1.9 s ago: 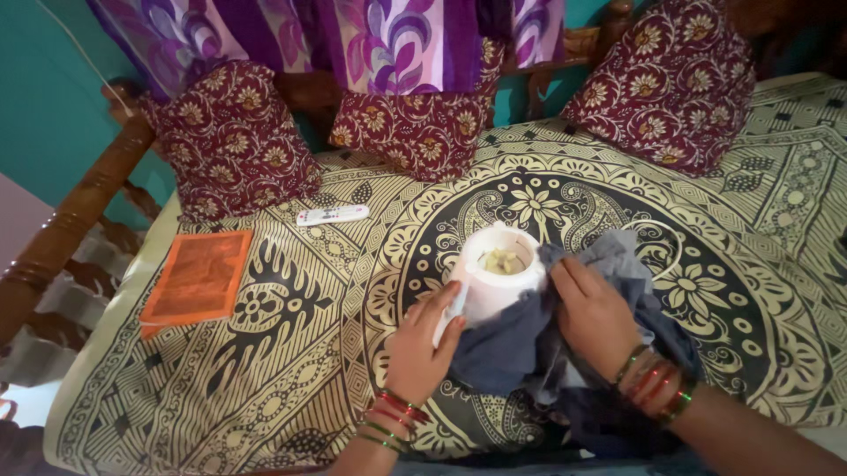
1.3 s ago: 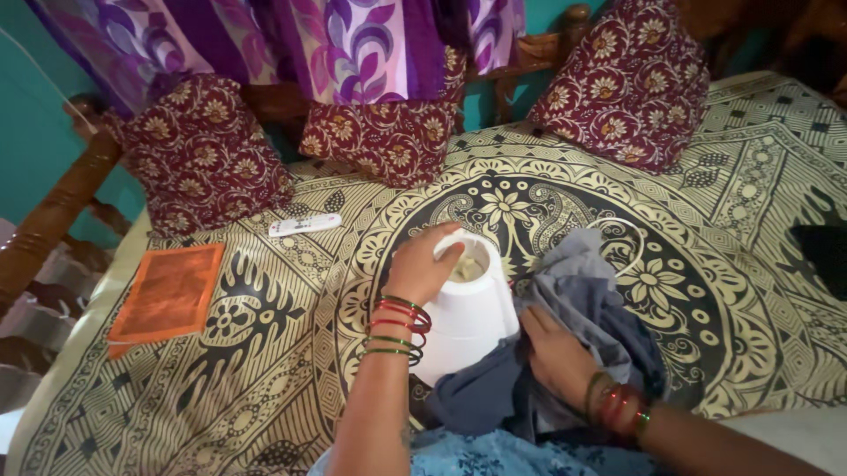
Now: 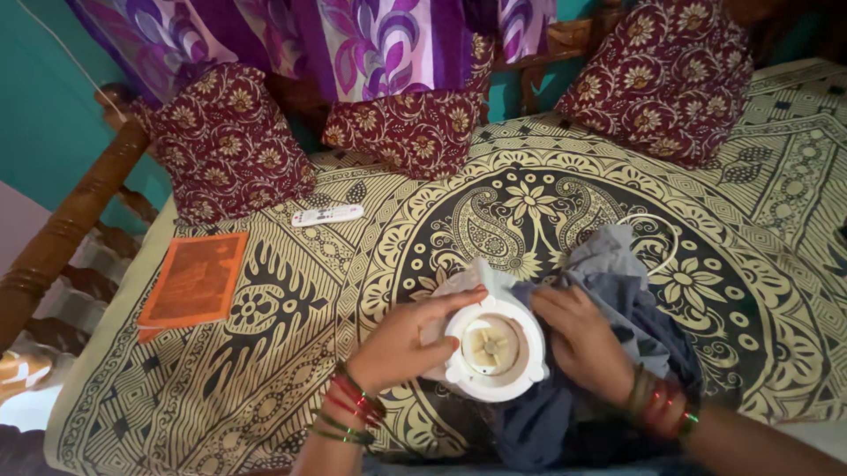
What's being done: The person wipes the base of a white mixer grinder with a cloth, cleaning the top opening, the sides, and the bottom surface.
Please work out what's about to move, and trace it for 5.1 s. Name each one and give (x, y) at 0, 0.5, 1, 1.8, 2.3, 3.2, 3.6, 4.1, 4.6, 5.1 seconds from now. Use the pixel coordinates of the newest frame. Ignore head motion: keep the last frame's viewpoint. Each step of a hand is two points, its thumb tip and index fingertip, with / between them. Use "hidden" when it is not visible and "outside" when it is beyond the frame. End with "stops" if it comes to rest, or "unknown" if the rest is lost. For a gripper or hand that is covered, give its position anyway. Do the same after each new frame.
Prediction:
white mixer grinder base: (486, 331) (480, 336) (500, 363) (492, 308) (494, 302) (492, 307) (485, 300) (489, 299) (493, 315) (484, 294)
grey and navy cloth: (609, 346) (610, 335) (615, 328) (613, 332) (605, 341) (603, 342) (615, 339) (612, 330) (613, 341) (607, 338)
left hand: (456, 345)/(485, 292) (458, 367)/(489, 321) (482, 350)/(488, 314) (433, 287)/(444, 267) (435, 289)/(447, 261) (466, 309)/(443, 266) (475, 310)/(445, 262) (437, 297)/(445, 273) (445, 302)/(441, 269) (438, 293)/(445, 267)
right hand: (562, 334)/(535, 300) (547, 330)/(523, 306) (545, 316)/(530, 293) (558, 299)/(539, 279) (498, 409)/(463, 375) (497, 424)/(460, 413) (515, 342)/(500, 303) (477, 338)/(461, 305) (484, 452)/(457, 427) (467, 334)/(463, 286)

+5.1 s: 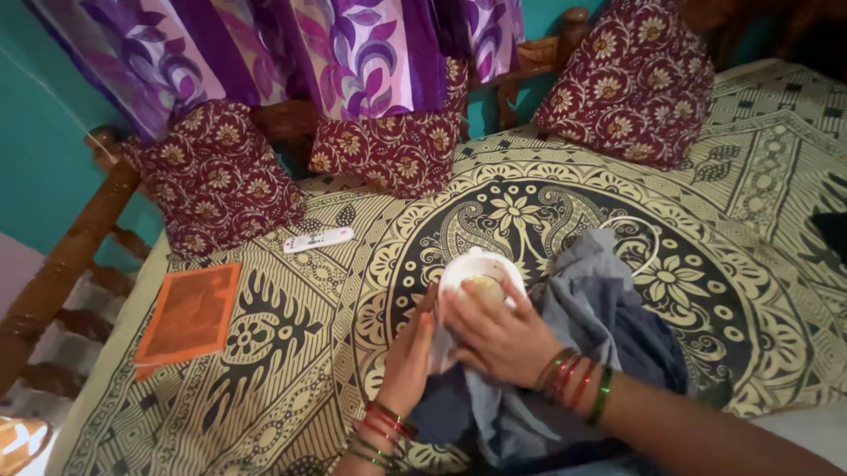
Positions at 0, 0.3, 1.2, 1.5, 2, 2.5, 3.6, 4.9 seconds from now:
white mixer grinder base: (470, 311) (482, 316) (487, 329) (494, 326) (491, 330) (488, 340) (515, 379) (496, 366)
grey and navy cloth: (589, 344) (593, 339) (616, 337) (746, 256) (660, 299) stops
left hand: (424, 314)/(431, 287) (422, 316)/(432, 289) (429, 289)/(434, 272) (447, 294)/(440, 271) (458, 301)/(441, 288) (485, 335)/(452, 313) (553, 408)/(487, 326) (556, 389)/(552, 359)
right hand: (457, 352)/(448, 305) (454, 377)/(436, 340) (605, 350)/(611, 347) (752, 213)/(762, 205) (516, 300)/(509, 260) (525, 290)/(492, 281) (538, 319)/(486, 284) (524, 315)/(499, 284)

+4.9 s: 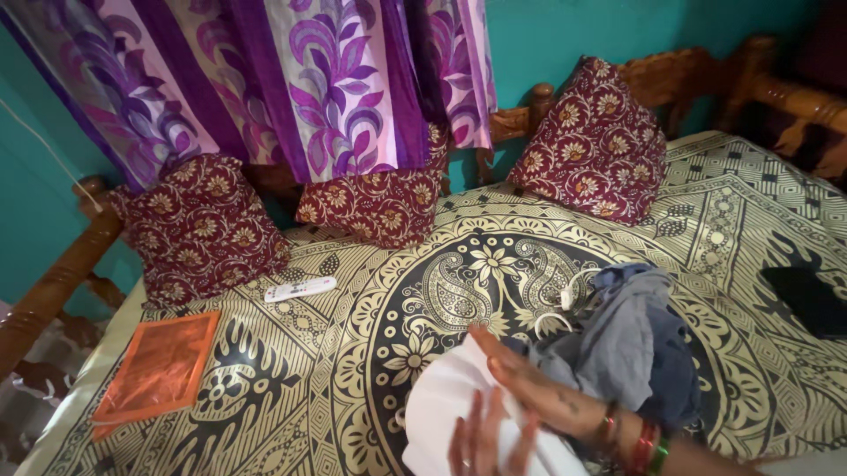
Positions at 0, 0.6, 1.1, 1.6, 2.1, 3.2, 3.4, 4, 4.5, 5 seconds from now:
white mixer grinder base: (476, 416) (474, 415) (466, 402) (485, 411) (471, 403) (465, 403) (458, 397) (469, 391) (460, 400) (458, 403)
left hand: (535, 440)/(530, 408) (506, 433)/(504, 393) (476, 427)/(429, 336) (520, 443)/(510, 397) (474, 435)/(459, 363) (515, 440)/(479, 356) (525, 460)/(508, 380) (508, 445)/(484, 376) (454, 399)/(446, 349) (439, 384)/(442, 347)
right hand: (501, 364)/(479, 333) (514, 335)/(494, 316) (499, 400)/(476, 353) (502, 339)/(485, 303) (493, 375)/(467, 336) (509, 372)/(480, 331) (500, 340)/(488, 307) (527, 338)/(514, 334) (516, 323)/(513, 301) (489, 334)/(485, 295)

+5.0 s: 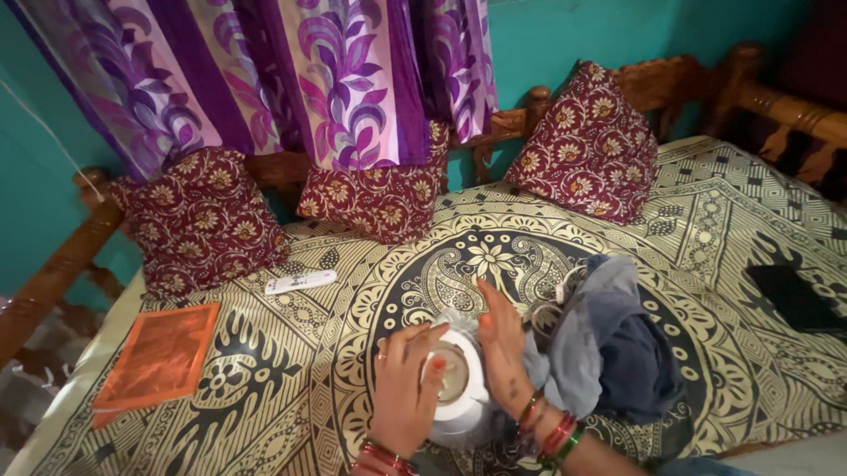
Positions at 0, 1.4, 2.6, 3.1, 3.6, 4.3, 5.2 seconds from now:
white mixer grinder base: (457, 381) (473, 401) (459, 403) (470, 401) (475, 400) (458, 395) (459, 392)
left hand: (440, 361)/(442, 328) (517, 448)/(518, 448) (494, 428)/(474, 389) (489, 415)/(484, 392) (511, 422)/(511, 412) (507, 432)/(449, 358) (476, 386)/(437, 343)
right hand: (486, 316)/(482, 282) (466, 316)/(451, 303) (446, 322)/(432, 285) (451, 330)/(441, 308) (487, 301)/(478, 300) (452, 341)/(430, 311) (491, 314)/(487, 288)

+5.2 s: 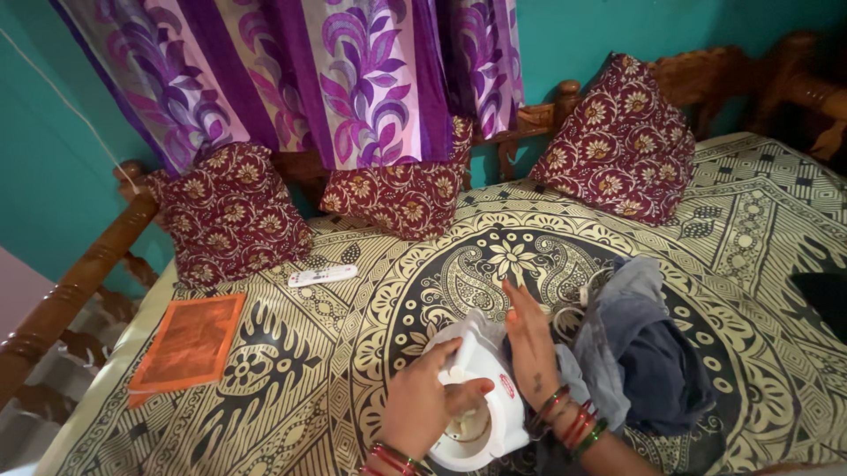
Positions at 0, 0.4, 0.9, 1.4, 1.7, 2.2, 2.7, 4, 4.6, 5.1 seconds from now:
white mixer grinder base: (476, 393) (447, 386) (444, 381) (470, 381) (460, 379) (449, 376) (441, 371) (427, 352) (423, 350) (419, 348)
grey and navy cloth: (638, 349) (638, 349) (638, 349) (638, 349) (638, 349) (638, 349) (638, 349) (638, 349) (638, 349) (609, 355)
left hand: (494, 388)/(455, 342) (441, 371)/(422, 337) (418, 354)/(407, 330) (453, 348)/(434, 325) (430, 346)/(421, 325) (398, 334)/(394, 324) (369, 380)/(359, 335) (377, 338)/(360, 336) (394, 322)/(390, 299) (407, 364)/(401, 329)
right hand: (511, 315)/(507, 288) (437, 383)/(435, 329) (473, 350)/(492, 304) (536, 329)/(517, 335) (531, 328)/(505, 350) (505, 323)/(500, 331) (496, 318)/(492, 316) (496, 307)/(489, 339) (479, 329)/(480, 273) (484, 429)/(472, 404)

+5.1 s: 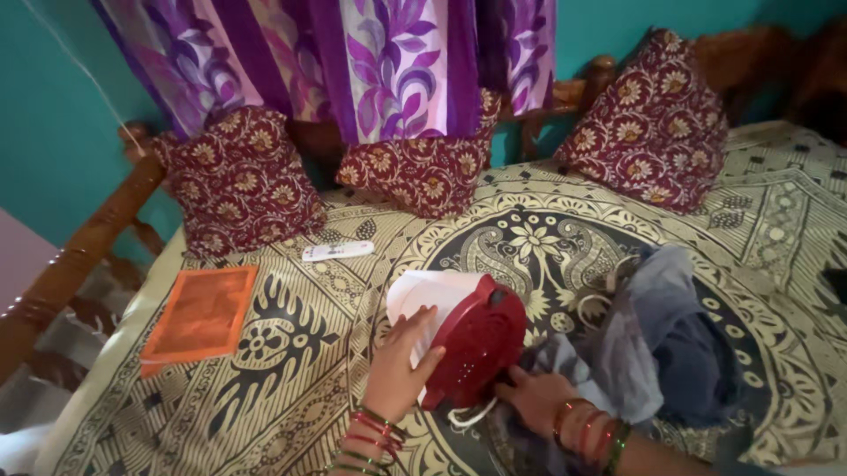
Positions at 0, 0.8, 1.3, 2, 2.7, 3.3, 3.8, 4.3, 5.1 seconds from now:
white mixer grinder base: (453, 333) (450, 324) (453, 319) (459, 317) (456, 316) (455, 326) (455, 321) stops
grey and navy cloth: (642, 346) (613, 348) stops
left hand: (441, 350)/(434, 313) (431, 344)/(439, 309) (447, 348)/(439, 314) (446, 356)/(436, 318) (440, 348)/(431, 319) (408, 331)/(418, 329) (445, 338)/(427, 325) (451, 342)/(430, 331) (443, 333)/(427, 328)
right hand: (511, 415)/(497, 390) (467, 368)/(460, 345) (460, 388)/(452, 367) (461, 406)/(454, 383) (459, 408)/(453, 391) (461, 403)/(450, 381) (460, 403)/(451, 383) (461, 414)/(457, 399) (462, 404)/(453, 384)

